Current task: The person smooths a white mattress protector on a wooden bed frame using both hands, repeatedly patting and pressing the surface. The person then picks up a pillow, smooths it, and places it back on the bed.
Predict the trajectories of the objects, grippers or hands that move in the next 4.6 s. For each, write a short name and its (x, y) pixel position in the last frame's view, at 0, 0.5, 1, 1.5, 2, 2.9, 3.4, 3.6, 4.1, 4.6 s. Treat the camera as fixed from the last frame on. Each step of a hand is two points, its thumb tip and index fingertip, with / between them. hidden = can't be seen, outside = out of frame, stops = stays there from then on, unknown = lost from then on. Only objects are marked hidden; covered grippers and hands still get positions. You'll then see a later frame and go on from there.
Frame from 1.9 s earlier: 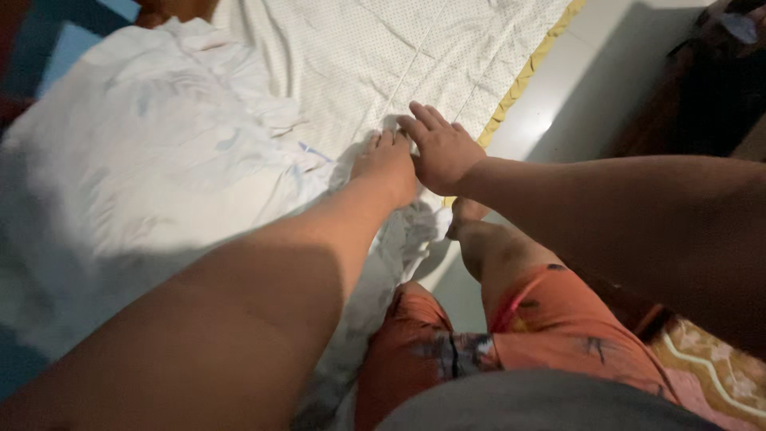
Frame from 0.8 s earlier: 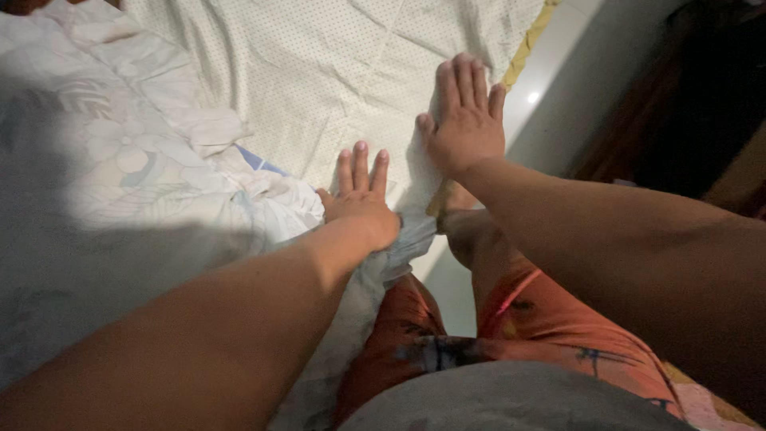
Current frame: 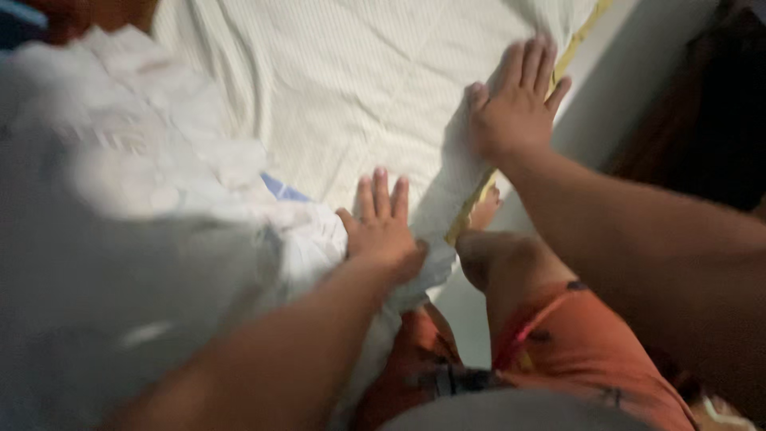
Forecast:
white dotted mattress protector with yellow trim: (371, 78) (391, 67) (336, 107) (363, 68) (373, 27) (377, 210) (384, 201) (378, 194) (371, 207) (373, 189)
left hand: (420, 241)/(399, 180) (429, 130)/(403, 78) (445, 145)/(434, 82) (460, 226)/(409, 148) (462, 228)/(420, 145) (369, 265)/(373, 221) (250, 218)/(189, 169) (172, 173)/(104, 157) (278, 201)/(228, 128) (272, 157)/(203, 101)
right hand: (471, 85)/(516, 38) (446, 58)/outside (455, 57)/(489, 13) (437, 124)/(471, 64) (445, 127)/(481, 70) (368, 272)/(382, 223) (376, 267)/(387, 215) (373, 268)/(385, 217) (373, 264)/(386, 212) (367, 260)/(386, 207)

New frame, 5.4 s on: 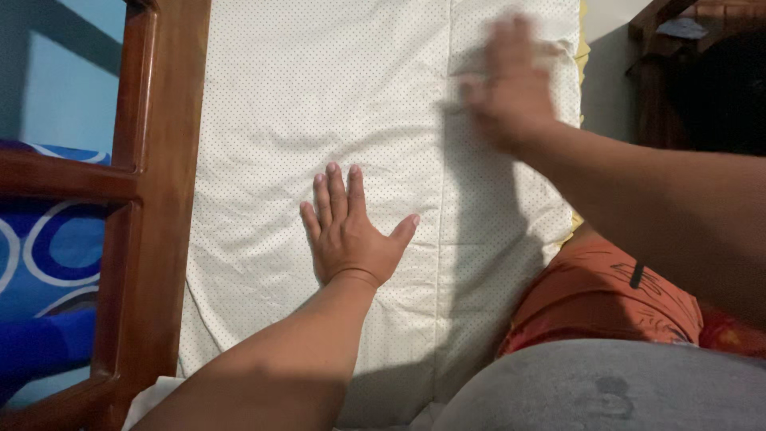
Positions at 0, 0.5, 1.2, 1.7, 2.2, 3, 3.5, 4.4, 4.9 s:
white dotted mattress protector with yellow trim: (377, 162) (379, 156) (383, 155) (384, 164) (370, 160) (386, 132) (376, 106) (381, 141) (373, 135)
left hand: (416, 220)/(352, 166) (418, 216)/(356, 161) (421, 204)/(359, 146) (424, 206)/(360, 151) (410, 200)/(348, 151) (460, 159)/(402, 114) (470, 170)/(408, 122) (284, 169)/(240, 143) (434, 174)/(410, 122)
right hand: (467, 78)/(500, 27) (537, 60)/(578, 16) (425, 179)/(428, 123) (440, 172)/(438, 120) (474, 127)/(497, 75) (480, 147)/(502, 79) (491, 77)/(512, 21) (479, 184)/(483, 126) (466, 187)/(473, 129)

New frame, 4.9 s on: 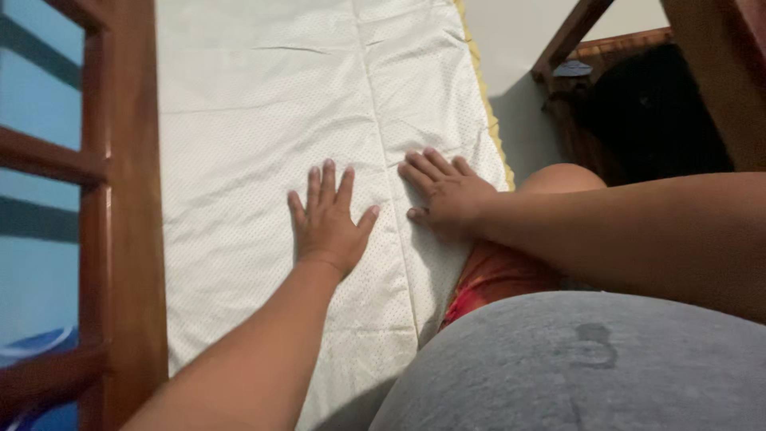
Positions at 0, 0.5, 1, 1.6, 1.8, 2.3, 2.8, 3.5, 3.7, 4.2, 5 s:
white dotted mattress protector with yellow trim: (317, 186) (334, 170) (336, 174) (334, 167) (341, 166) (339, 167) (338, 164) (344, 182) (342, 181) (331, 193) (333, 186)
left hand: (378, 208)/(349, 169) (389, 198)/(350, 156) (388, 202)/(353, 157) (385, 199)/(349, 156) (374, 192)/(344, 151) (378, 139)/(360, 109) (219, 167)/(164, 172) (362, 187)/(306, 146) (361, 181)/(302, 141) (361, 189)/(304, 147) (354, 184)/(296, 145)
right hand: (409, 214)/(403, 164) (388, 188)/(373, 150) (357, 156)/(354, 110) (372, 126)/(374, 84) (367, 143)/(367, 103) (367, 147)/(362, 104) (366, 140)/(361, 102) (329, 148)/(322, 115) (408, 91)/(422, 52) (341, 136)/(340, 87) (390, 111)/(394, 71)

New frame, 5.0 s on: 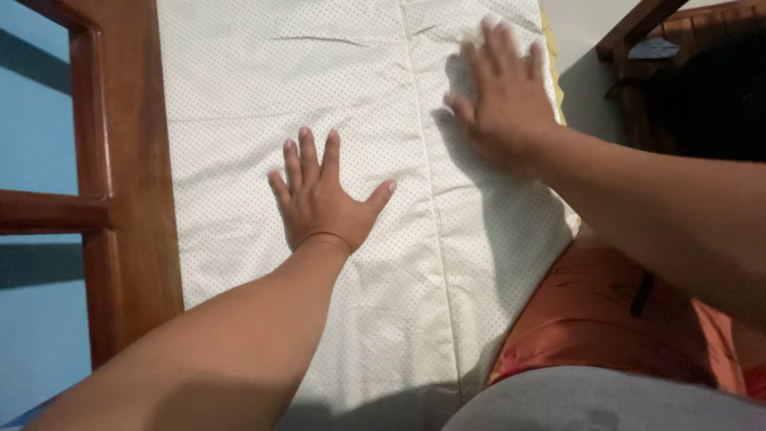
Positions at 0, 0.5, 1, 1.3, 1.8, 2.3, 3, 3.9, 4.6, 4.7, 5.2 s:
white dotted mattress protector with yellow trim: (369, 186) (368, 182) (360, 178) (358, 184) (386, 167) (331, 151) (340, 155) (337, 140) (350, 146) (365, 160) (363, 172)
left hand: (393, 187)/(332, 132) (393, 178)/(329, 123) (383, 164)/(330, 117) (377, 166)/(322, 114) (435, 129)/(396, 70) (396, 199)/(362, 136) (392, 184)/(372, 117) (357, 167)/(334, 123) (323, 162)/(244, 117) (328, 185)/(259, 127) (341, 201)/(251, 157)
right hand: (448, 104)/(460, 53) (427, 108)/(438, 51) (412, 173)/(414, 107) (485, 152)/(510, 95) (450, 140)/(449, 84) (346, 188)/(331, 125) (382, 122)/(383, 67) (406, 167)/(417, 104) (368, 157)/(373, 93) (318, 192)/(311, 123) (383, 81)/(401, 27)

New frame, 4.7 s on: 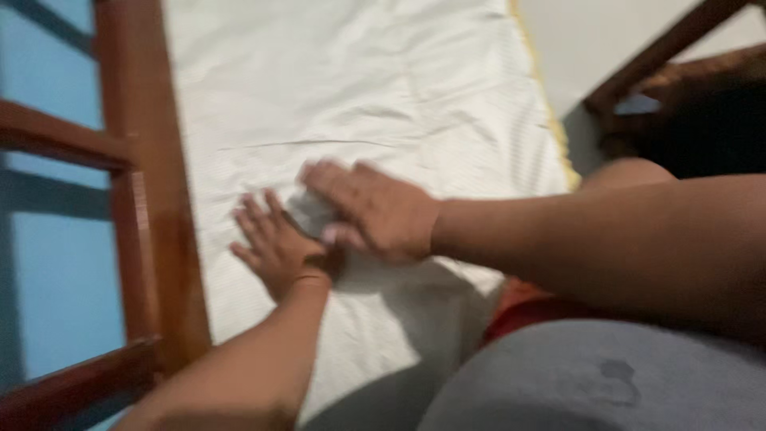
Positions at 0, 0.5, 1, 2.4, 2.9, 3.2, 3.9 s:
white dotted mattress protector with yellow trim: (365, 198) (366, 208) (377, 210) (371, 207) (376, 205) (365, 207) (357, 207)
left hand: (336, 227)/(264, 189) (351, 239)/(262, 218) (351, 237)/(266, 211) (349, 241)/(265, 206) (347, 249)/(271, 210) (344, 235)/(261, 204) (340, 232)/(255, 206)
right hand: (328, 237)/(310, 176) (366, 124)/(372, 75) (304, 175)/(296, 133) (300, 208)/(285, 154) (292, 224)/(268, 180) (310, 191)/(295, 138) (337, 166)/(327, 106)

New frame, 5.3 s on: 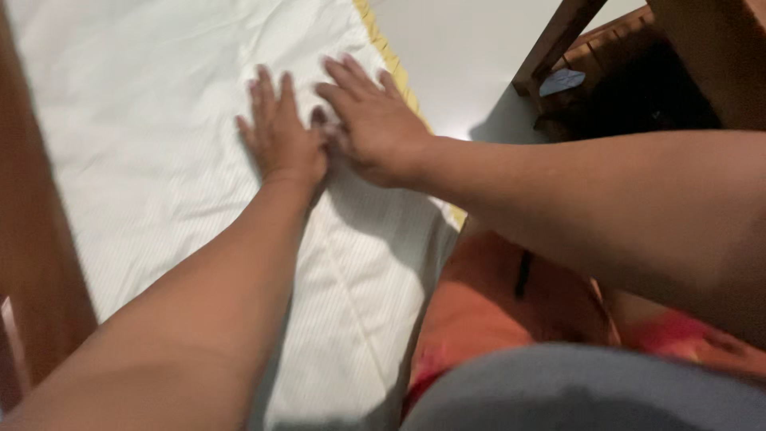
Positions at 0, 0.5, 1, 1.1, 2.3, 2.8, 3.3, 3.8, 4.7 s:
white dotted mattress protector with yellow trim: (245, 210) (252, 177) (215, 149) (213, 144) (235, 157) (240, 167) (237, 168) (239, 163) (251, 167)
left hand: (323, 111)/(284, 69) (370, 174)/(310, 116) (359, 182)/(301, 146) (355, 171)/(304, 130) (316, 158)/(290, 123) (165, 204)/(104, 207) (287, 160)/(232, 130) (321, 169)/(260, 125) (315, 166)/(259, 123)
right hand: (326, 131)/(317, 85) (297, 144)/(287, 79) (313, 119)/(298, 55) (324, 114)/(314, 59) (356, 149)/(351, 101) (360, 152)/(357, 103) (346, 156)/(345, 108) (298, 143)/(278, 95) (249, 128)/(227, 76)

